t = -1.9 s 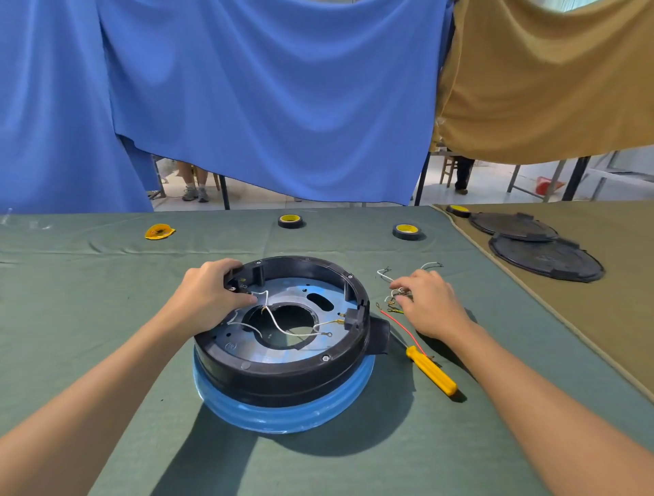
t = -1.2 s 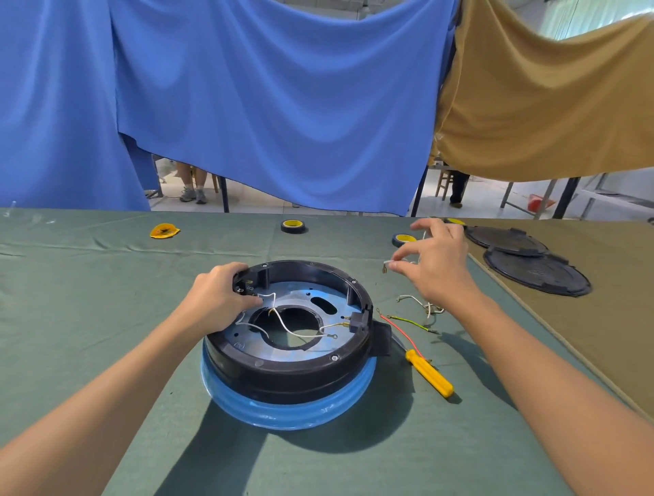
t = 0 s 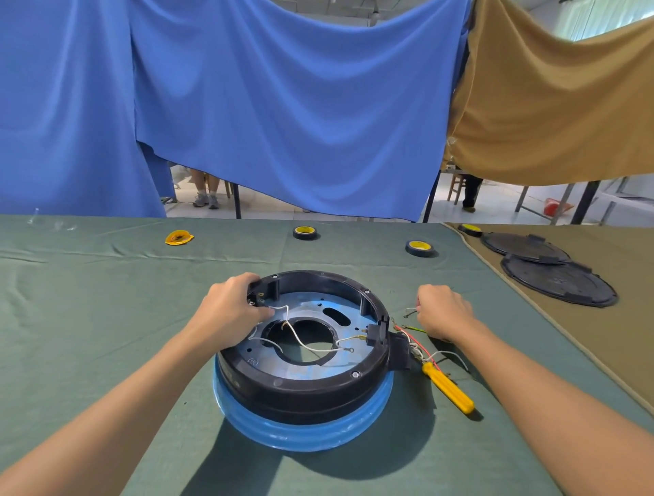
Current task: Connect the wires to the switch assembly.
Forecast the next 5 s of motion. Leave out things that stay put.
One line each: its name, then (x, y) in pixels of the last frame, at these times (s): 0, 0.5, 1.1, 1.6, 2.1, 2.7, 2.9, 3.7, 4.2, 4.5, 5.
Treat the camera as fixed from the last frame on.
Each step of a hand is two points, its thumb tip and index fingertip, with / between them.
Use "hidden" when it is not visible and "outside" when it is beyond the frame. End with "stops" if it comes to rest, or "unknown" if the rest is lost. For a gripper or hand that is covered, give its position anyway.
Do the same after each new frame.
short white wire with brass terminals: (411, 312) (384, 266) (317, 280) (299, 296) (276, 306) (257, 334) (269, 339) (276, 340) stops
left hand: (273, 304)/(261, 282) (268, 284)/(262, 261) (305, 282)/(314, 282) (298, 292)/(293, 285) (240, 291)/(227, 277) (239, 313)/(230, 288) (237, 312)/(229, 286) (238, 312)/(229, 284) (237, 314)/(228, 284) (237, 314)/(226, 280) (237, 317)/(225, 276)
right hand: (423, 304)/(421, 303) (377, 257)/(376, 254) (333, 276)/(323, 267) (301, 300)/(296, 286) (278, 310)/(268, 303) (263, 331)/(253, 326) (260, 334)/(255, 325) (262, 334)/(256, 323) (259, 332)/(255, 321) (263, 329)/(260, 320) (259, 335)/(259, 325)

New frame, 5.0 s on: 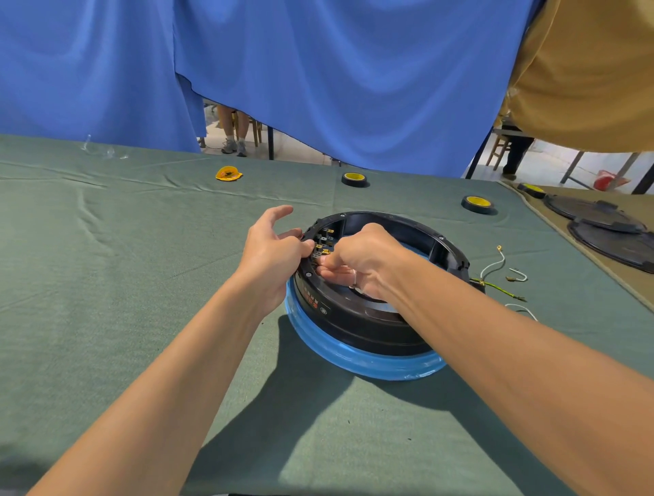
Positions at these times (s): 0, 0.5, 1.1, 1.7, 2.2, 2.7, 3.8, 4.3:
left hand: (307, 249)/(294, 208) (307, 248)/(302, 221) (313, 241)/(303, 219) (314, 237)/(294, 229) (312, 238)/(299, 230) (313, 238)/(299, 230) (312, 242)/(297, 233) (312, 241)/(297, 236)
right hand: (328, 269)/(328, 259) (330, 245)/(330, 250) (325, 249)/(325, 253) (336, 249)/(331, 256) (332, 245)/(328, 255) (329, 247)/(327, 249) (327, 253)/(327, 250) (323, 249)/(328, 247)

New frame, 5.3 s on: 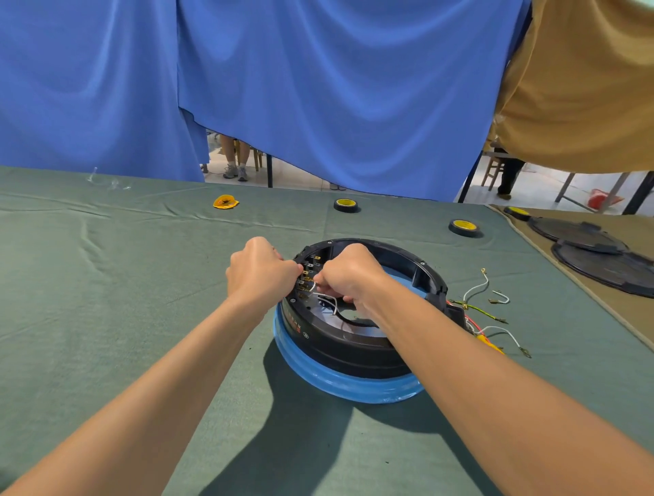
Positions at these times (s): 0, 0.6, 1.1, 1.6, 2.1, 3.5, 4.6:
long white wire with brass terminals: (475, 286) (475, 286) (477, 290) (480, 232) (376, 291) (351, 300) (353, 301)
left hand: (293, 266)/(279, 270) (337, 253)/(309, 259) (337, 252)/(310, 256) (324, 251)/(306, 249) (307, 259)/(295, 253) stops
right hand: (320, 270)/(323, 273) (462, 257)/(454, 263) (480, 288)/(463, 279) (478, 236)/(466, 229) (339, 262)/(327, 265) (322, 272)/(319, 280) (328, 271)/(318, 274)

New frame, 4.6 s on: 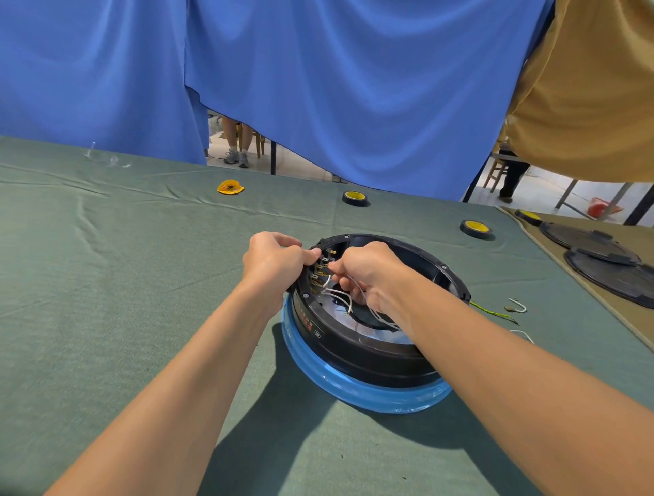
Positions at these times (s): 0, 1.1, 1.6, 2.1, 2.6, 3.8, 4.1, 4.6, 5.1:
short hooked white wire: (518, 306) hidden (508, 298) (456, 265) (362, 261) (342, 261) (341, 259) (344, 253) (342, 251)
left hand: (320, 250)/(302, 246) (351, 239)/(334, 241) (354, 243)/(337, 243) (327, 234)/(332, 231) (313, 239)/(315, 237) (319, 237)/(316, 231) (319, 236)/(316, 231) (319, 236)/(311, 222) (318, 236)/(311, 216)
right hand: (341, 266)/(330, 269) (513, 298)/(493, 287) (513, 302)/(505, 290) (454, 249)/(449, 249) (353, 241)/(348, 243) (337, 260)/(335, 257) (335, 259)/(333, 254) (331, 256)/(352, 240) (332, 256)/(345, 243)

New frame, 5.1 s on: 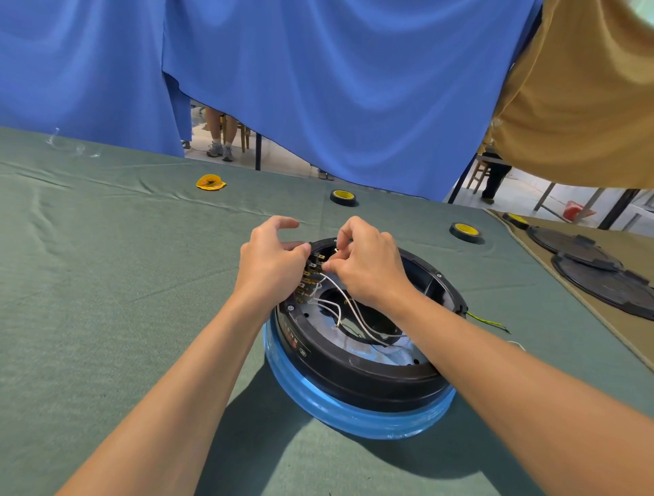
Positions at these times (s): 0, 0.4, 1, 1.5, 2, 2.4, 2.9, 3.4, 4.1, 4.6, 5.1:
bent white wire with brass terminals: hidden hidden hidden (452, 317) (473, 319) (473, 277) (404, 286) (441, 285) (364, 279) (360, 295) (361, 281)
left hand: (305, 240)/(298, 217) (303, 241)/(298, 218) (297, 242)/(306, 229) (313, 247)/(308, 250) (318, 246)/(313, 250) (293, 240)/(303, 235) (293, 249)/(298, 245) (309, 247)/(305, 241) stops
right hand: (320, 262)/(335, 248) (319, 260)/(333, 249) (418, 248)/(420, 255) (457, 314)/(456, 313) (477, 297)/(468, 280) (483, 262)/(473, 242) (406, 254)/(392, 247) (451, 264)/(433, 253) (347, 245)/(343, 247) (340, 265)/(333, 262) (346, 265)/(341, 263)

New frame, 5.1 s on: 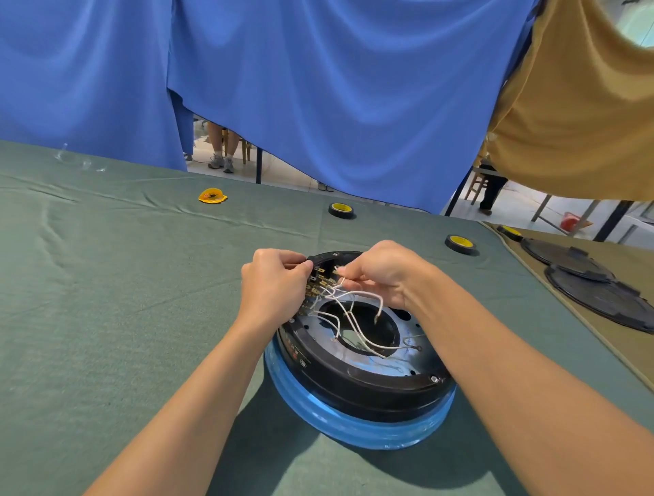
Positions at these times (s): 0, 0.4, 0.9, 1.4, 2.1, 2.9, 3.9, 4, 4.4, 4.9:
bent white wire with brass terminals: (358, 292) (347, 296) (348, 298) (348, 298) (347, 296) (347, 294) stops
left hand: (305, 256)/(305, 254) (305, 255)/(306, 254) (304, 255)/(305, 253) (305, 256)/(306, 254) (304, 257)/(305, 255) (310, 256)/(298, 244) (309, 257)/(298, 247) (309, 257)/(297, 246) (310, 257)/(290, 239) (306, 254)/(292, 243)
right hand: (343, 277)/(338, 276) (335, 280)/(328, 279) (335, 278)/(329, 279) (333, 276)/(328, 279) (330, 272)/(327, 275) (329, 268)/(326, 270) (326, 282)/(331, 278) (325, 281)/(329, 278) (325, 284)/(327, 278) (320, 281)/(327, 276)

